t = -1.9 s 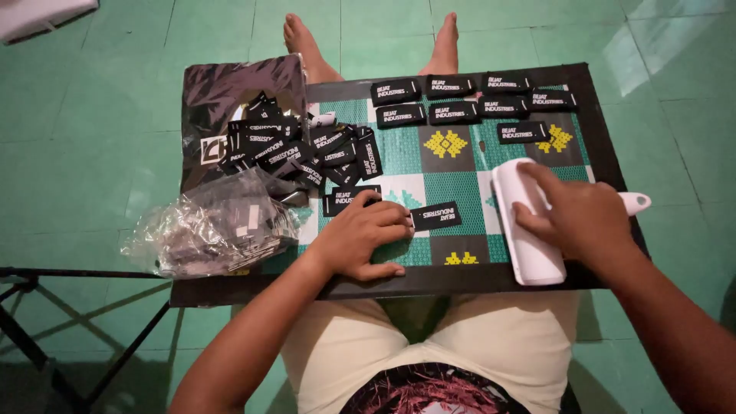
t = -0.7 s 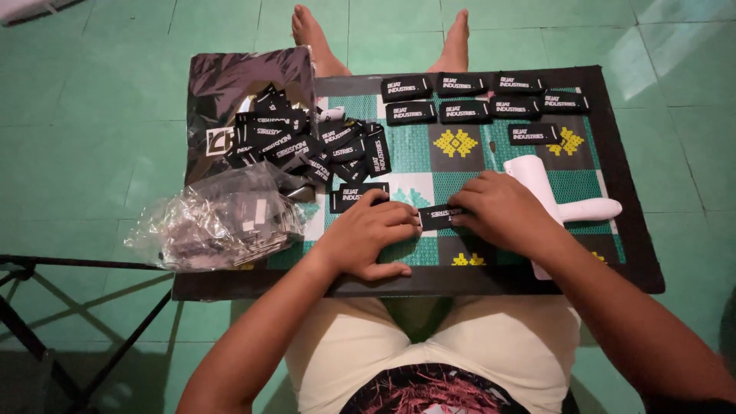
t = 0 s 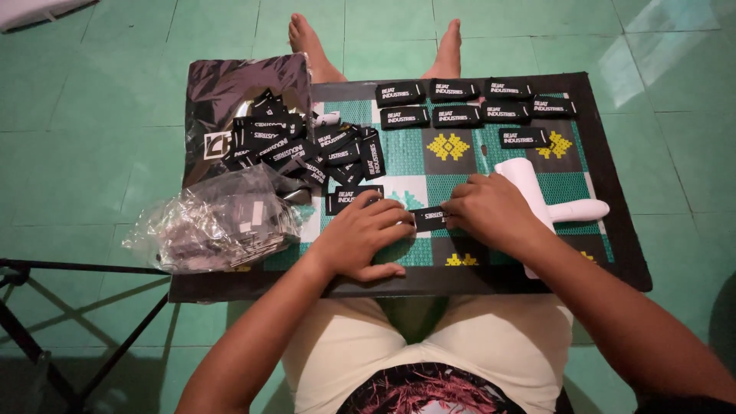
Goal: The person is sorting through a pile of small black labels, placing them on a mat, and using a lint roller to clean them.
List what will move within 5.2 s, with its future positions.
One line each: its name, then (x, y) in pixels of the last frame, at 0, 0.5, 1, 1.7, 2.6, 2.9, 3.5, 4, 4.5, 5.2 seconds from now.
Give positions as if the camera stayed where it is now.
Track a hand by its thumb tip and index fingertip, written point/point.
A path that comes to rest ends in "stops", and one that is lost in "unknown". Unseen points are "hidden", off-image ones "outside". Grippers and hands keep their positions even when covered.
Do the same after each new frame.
black label with white lettering: (435, 219) (436, 217) (426, 218) (424, 221) (426, 219) (434, 209) (435, 217) (438, 230) (440, 225) (454, 221)
left hand: (408, 275)/(411, 234) (409, 275)/(415, 231) (407, 276)/(405, 233) (405, 274)/(403, 234) (407, 239)/(395, 189) (422, 233)/(410, 212) (407, 226)/(404, 219) (409, 232)/(409, 224) (409, 232)/(397, 223) (428, 234)/(426, 212)
right hand: (448, 220)/(451, 212) (451, 221)/(451, 211) (427, 214)/(423, 201) (419, 219)/(416, 212) (427, 203)/(423, 196) (448, 195)/(446, 186) (459, 206)/(459, 201) (468, 228)/(461, 208) (471, 231)/(466, 202) (477, 231)/(478, 202)

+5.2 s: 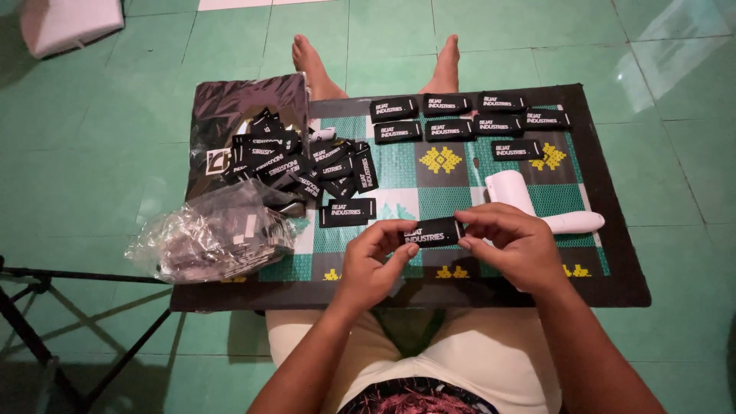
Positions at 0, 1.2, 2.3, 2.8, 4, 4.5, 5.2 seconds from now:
black label with white lettering: (432, 233) (506, 160) (515, 143) (515, 145) (514, 152) stops
left hand: (412, 245)/(410, 224) (499, 157)/(497, 139) (494, 147)/(504, 142) (497, 162)/(502, 137) (493, 165)/(498, 151) (486, 168)/(490, 148) (495, 156)/(498, 146)
right hand: (461, 243)/(461, 214) (541, 163)/(542, 136) (546, 149)/(541, 127) (543, 151)/(538, 129) (539, 164)/(536, 143) (540, 164)/(539, 146) (538, 153)/(536, 138)

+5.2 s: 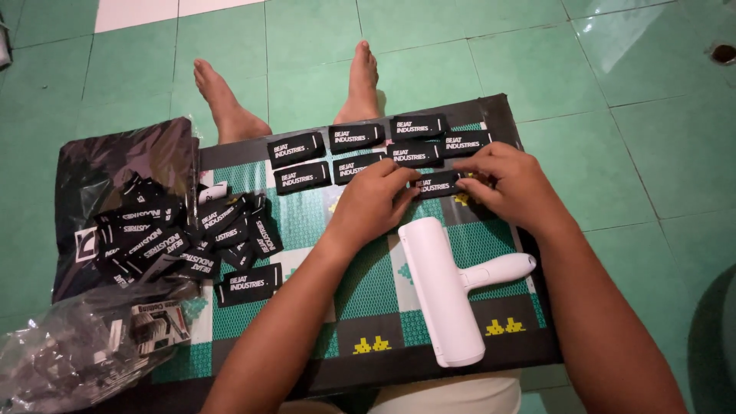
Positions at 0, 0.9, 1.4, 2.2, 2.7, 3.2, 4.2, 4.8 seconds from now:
left hand: (414, 191)/(415, 179) (420, 195)/(416, 180) (421, 195)/(416, 180) (421, 198)/(416, 191) (421, 197)/(418, 189) (415, 198)/(414, 193) (407, 219)/(425, 198) (413, 219)/(426, 197)
right hand: (461, 182)/(457, 165) (465, 188)/(461, 172) (440, 189)/(434, 178) (446, 190)/(443, 175) (464, 188)/(458, 171) (460, 192)/(460, 174) (445, 189)/(439, 183) (465, 187)/(461, 172)

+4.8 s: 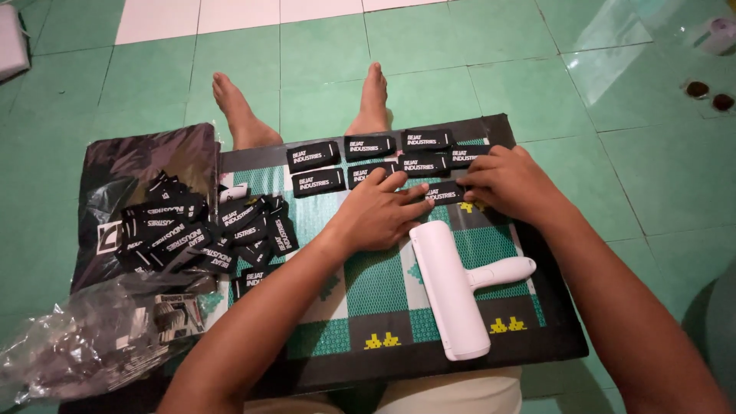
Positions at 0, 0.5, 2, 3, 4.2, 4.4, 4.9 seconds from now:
pair of black labels with white lettering: (255, 281) (255, 281) (278, 262) (304, 269) (314, 255) (323, 245) (324, 242)
left hand: (421, 224)/(433, 204) (411, 213)/(427, 206) (259, 298)/(252, 278) (260, 309)/(245, 282) (304, 278)/(299, 261) (307, 266)/(298, 256) (294, 270)/(285, 240)
right hand: (468, 197)/(464, 184) (466, 198)/(465, 185) (336, 272)/(333, 256) (314, 260)/(305, 253) (295, 257)/(281, 240) (300, 256)/(285, 243) (313, 249)/(321, 210)

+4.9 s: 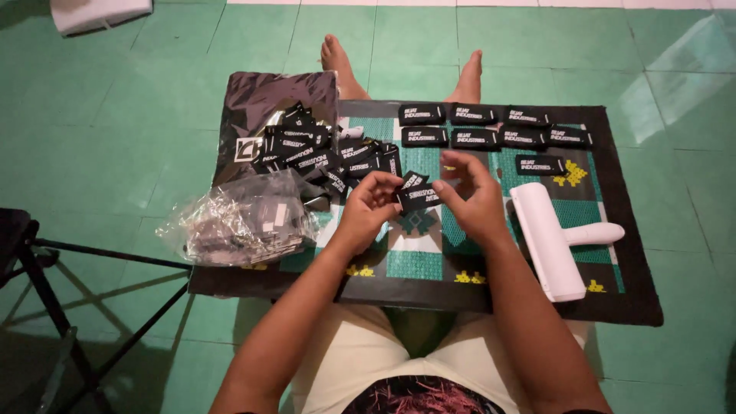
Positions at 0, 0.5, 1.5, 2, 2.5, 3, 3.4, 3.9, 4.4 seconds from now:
pair of black labels with white lettering: (417, 194) (414, 196) (411, 211) (408, 198) stops
left hand: (401, 206)/(399, 179) (396, 203)/(404, 179) (409, 210)/(412, 196) (402, 207)/(397, 185) (394, 192)/(393, 182) (398, 196)/(397, 184) (395, 195)/(394, 184) (396, 196)/(395, 183) (400, 204)/(396, 182)
right hand: (433, 185)/(444, 154) (425, 201)/(427, 172) (424, 197)/(428, 174) (424, 201)/(420, 191) (424, 204)/(424, 176) (425, 199)/(422, 174) (426, 200)/(423, 172) (429, 199)/(424, 177) (432, 197)/(426, 179)

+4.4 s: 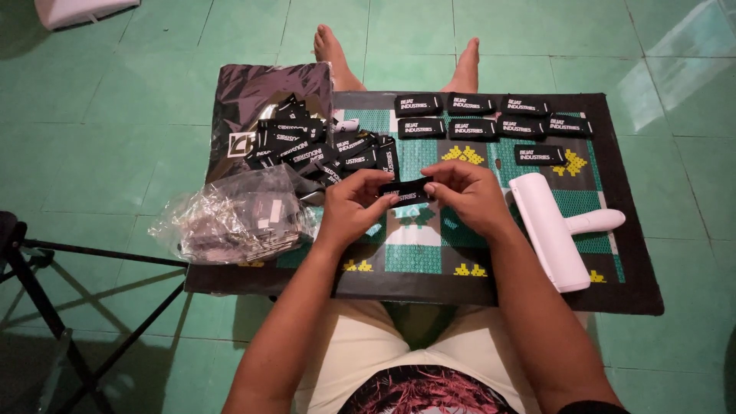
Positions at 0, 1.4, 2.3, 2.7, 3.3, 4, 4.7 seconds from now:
left hand: (397, 196)/(392, 174) (397, 190)/(395, 178) (398, 191)/(395, 177) (396, 190)/(395, 178) (393, 188)/(395, 181) (388, 187)/(390, 178) (395, 201)/(396, 189)
right hand: (430, 188)/(423, 170) (433, 186)/(425, 173) (435, 186)/(428, 172) (434, 184)/(428, 174) (436, 184)/(426, 178) (430, 196)/(424, 179) (440, 204)/(433, 183)

